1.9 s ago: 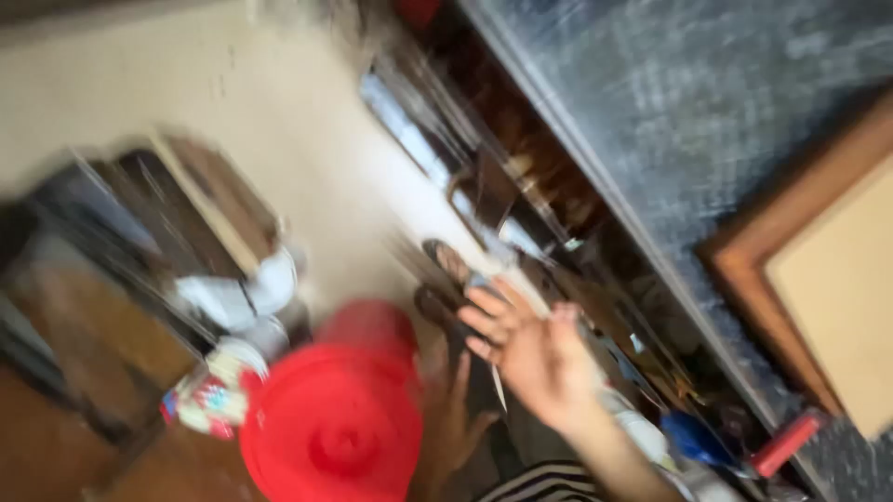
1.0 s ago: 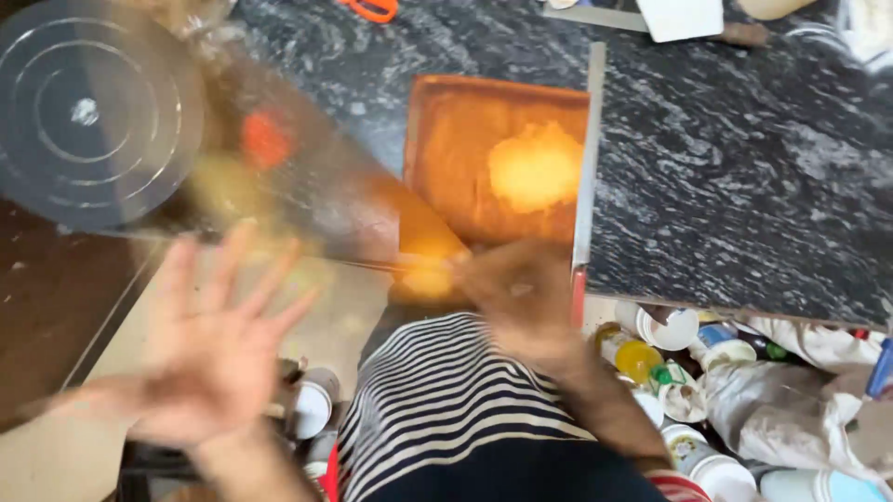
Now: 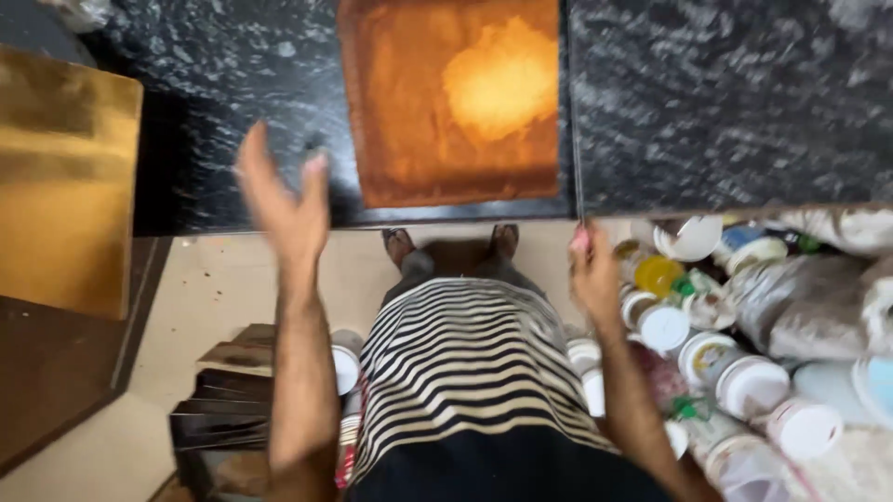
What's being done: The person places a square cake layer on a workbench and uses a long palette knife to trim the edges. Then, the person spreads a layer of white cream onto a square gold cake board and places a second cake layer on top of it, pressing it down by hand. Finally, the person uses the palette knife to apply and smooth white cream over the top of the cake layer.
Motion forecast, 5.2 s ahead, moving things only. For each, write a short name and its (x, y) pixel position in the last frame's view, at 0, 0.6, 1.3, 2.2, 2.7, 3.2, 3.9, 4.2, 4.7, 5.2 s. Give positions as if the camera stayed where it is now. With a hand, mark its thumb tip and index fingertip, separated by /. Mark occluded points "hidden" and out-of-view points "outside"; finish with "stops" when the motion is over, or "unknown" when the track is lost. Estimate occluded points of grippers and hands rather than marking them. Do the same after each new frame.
square sponge cake layer: (453, 98) (437, 121) (346, 76) (424, 102) (424, 102) (424, 102) (424, 102) (424, 102) (424, 102) (418, 87)
long red-handled knife: (576, 132) (625, 125) (604, 143) (408, 157) (391, 170) (381, 202) (361, 218) (352, 202) (363, 216) (433, 164)
left hand: (318, 161)/(259, 128) (333, 100)/(298, 74) (370, 26)/outside (356, 114)/(310, 65) (336, 96)/(324, 69) (336, 98)/(296, 59) (337, 94)/(302, 60) (333, 92)/(300, 57) (332, 89)/(276, 52) (328, 97)/(303, 58)
right hand: (576, 240)/(581, 226) (642, 233)/(656, 207) (629, 271)/(638, 246) (439, 234)/(431, 249) (409, 232)/(403, 248) (400, 265)/(398, 279) (377, 268)/(372, 275) (363, 248)/(363, 263) (387, 286)/(387, 294) (453, 281)/(441, 281)

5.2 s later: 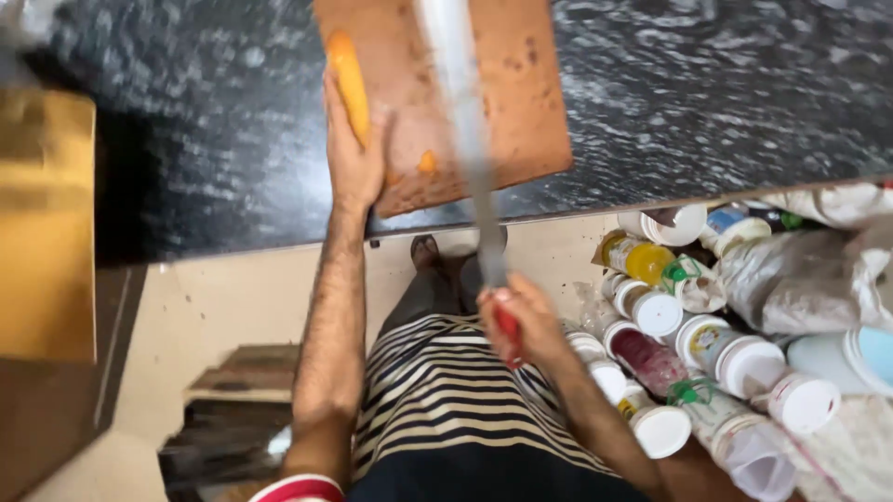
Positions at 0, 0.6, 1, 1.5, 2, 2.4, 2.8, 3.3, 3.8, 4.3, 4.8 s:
long red-handled knife: (474, 174) (657, 63) (626, 61) stops
blue-handled palette knife: outside outside outside outside outside (635, 51) (568, 21) (597, 125) (571, 91) (568, 78) (583, 11)
thin brown slice of cake crust: (360, 98) (352, 98) (301, 174) (308, 169) (315, 164) (343, 77) (346, 107) (365, 93) (345, 103) (322, 124) (375, 104)
left hand: (352, 109)/(321, 69) (459, 119)/(382, 84) (415, 189)/(362, 182) unknown
right hand: (499, 293)/(486, 294) (642, 156)/(663, 119) (877, 36)/outside outside outside (643, 145)/(647, 103) (572, 90)/(573, 46) (585, 202)/(588, 154) (603, 180)/(594, 142) (630, 122)/(606, 95) (606, 77)/(589, 45)

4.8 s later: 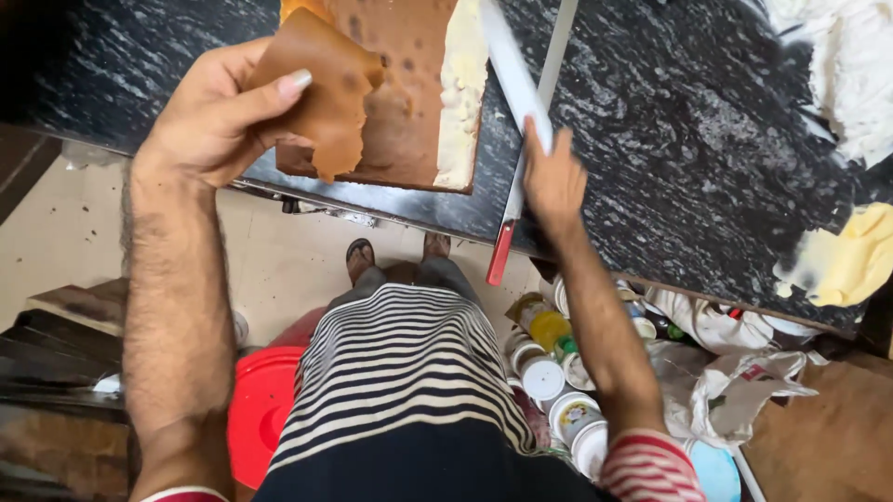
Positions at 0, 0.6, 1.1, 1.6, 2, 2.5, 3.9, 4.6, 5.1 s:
long red-handled knife: (536, 125) (536, 125) (536, 125) (536, 125) (536, 125) (536, 125) (489, 201) (481, 196) (623, 159)
blue-handled palette knife: (520, 86) (659, 208) (716, 224) stops
thin brown slice of cake crust: (321, 86) (367, 129) (402, 215) (462, 163) (465, 164) (495, 156) stops
left hand: (297, 82)/(323, 56) (362, 126)/(381, 87) (396, 223)/(431, 201) (470, 128)/(478, 74) (486, 111)/(480, 80) (495, 190)/(484, 105) (485, 123)/(474, 116) (479, 123)/(474, 104) (489, 93)/(484, 51)
right hand: (531, 148)/(525, 118) (633, 267)/(652, 241) (460, 220)/(464, 156) (481, 190)/(494, 176) (519, 182)/(535, 188) (580, 220)/(583, 219) (493, 242)/(479, 261) (485, 249)/(474, 268) (598, 221)/(630, 203)

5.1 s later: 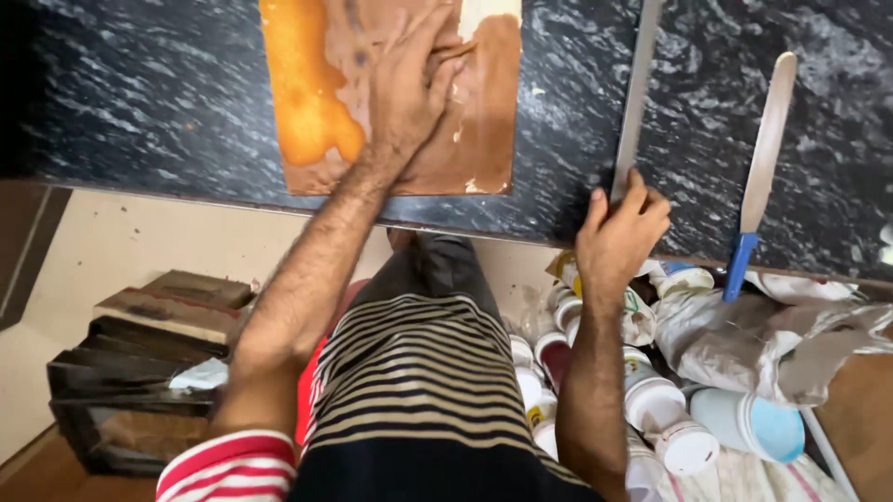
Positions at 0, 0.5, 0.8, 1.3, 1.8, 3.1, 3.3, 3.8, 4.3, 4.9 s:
long red-handled knife: (632, 112) (604, 55) stops
thin brown slice of cake crust: (481, 105) (444, 88) (422, 61) (391, 38) stops
left hand: (460, 52)/(446, 1) (428, 44)/outside (412, 7)/outside (443, 92)/outside outside (481, 83)/outside (481, 88)/outside (444, 19)/outside (460, 46)/outside (408, 61)/outside
right hand: (599, 191)/(635, 169) (454, 102)/(459, 61) (476, 8)/(471, 7) outside outside outside outside outside outside (687, 25)/outside

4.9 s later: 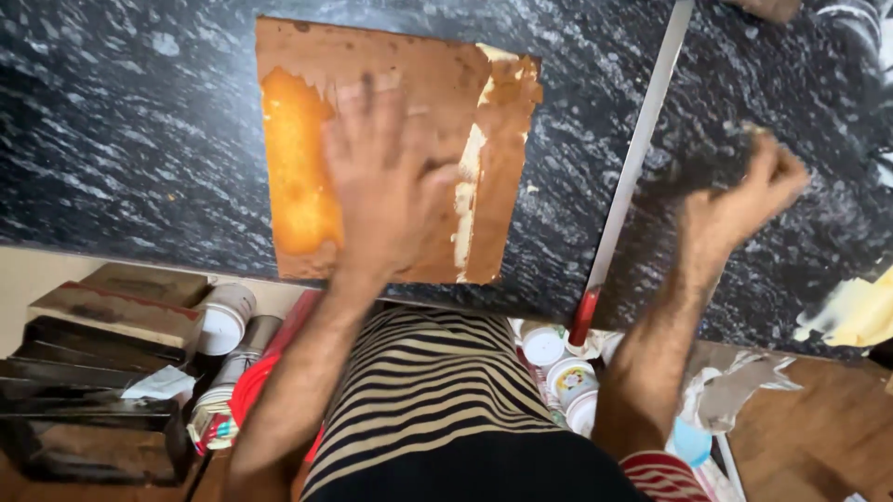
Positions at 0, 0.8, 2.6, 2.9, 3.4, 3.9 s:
blue-handled palette knife: (669, 211) (669, 211) (860, 328) (866, 262) (585, 257) (555, 260)
left hand: (458, 174)/(426, 109) (521, 210)/(532, 102) unknown
right hand: (697, 164)/(712, 134) (563, 178)/(551, 117) (784, 335)/(808, 324) (800, 291)/(823, 274) (599, 305)/(606, 269) (550, 301)/(547, 263)

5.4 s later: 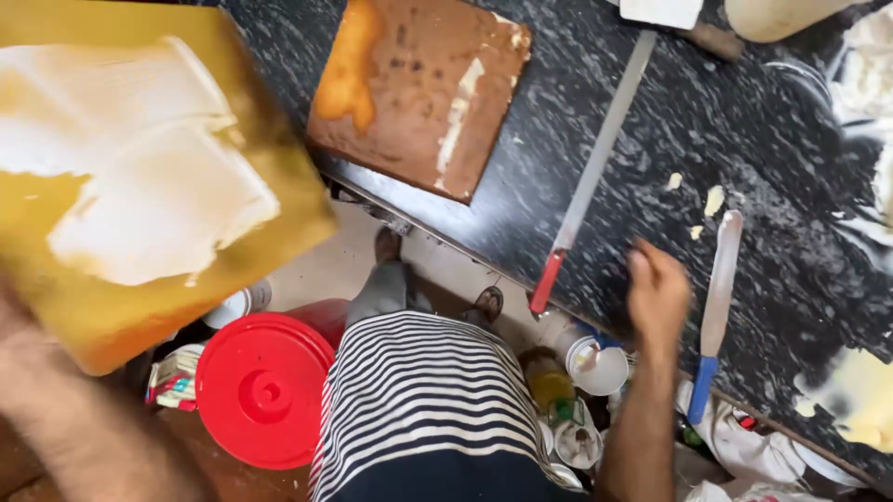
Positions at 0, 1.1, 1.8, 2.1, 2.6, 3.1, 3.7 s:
square sponge cake layer: (419, 95) (454, 109) (257, 89) (291, 119) (284, 118) (388, 72) (425, 88)
square gold cake board: (147, 174) (213, 71) (173, 107) (197, 111) (242, 77) (294, 37) (366, 19)
thin brown slice of cake crust: (484, 128) (557, 145) hidden hidden hidden hidden hidden
left hand: (4, 188)/(28, 146) (143, 28)/outside (163, 94)/(197, 84) (222, 151)/(222, 155) (236, 153)/(245, 148) (316, 98)/(287, 51) (347, 106)/(329, 55)
right hand: (635, 258)/(638, 242) (423, 79)/(420, 86) (326, 50)/(341, 68) (352, 82)/(382, 33) (398, 38)/(432, 1) (437, 139)/(488, 101) (465, 152)/(512, 131)

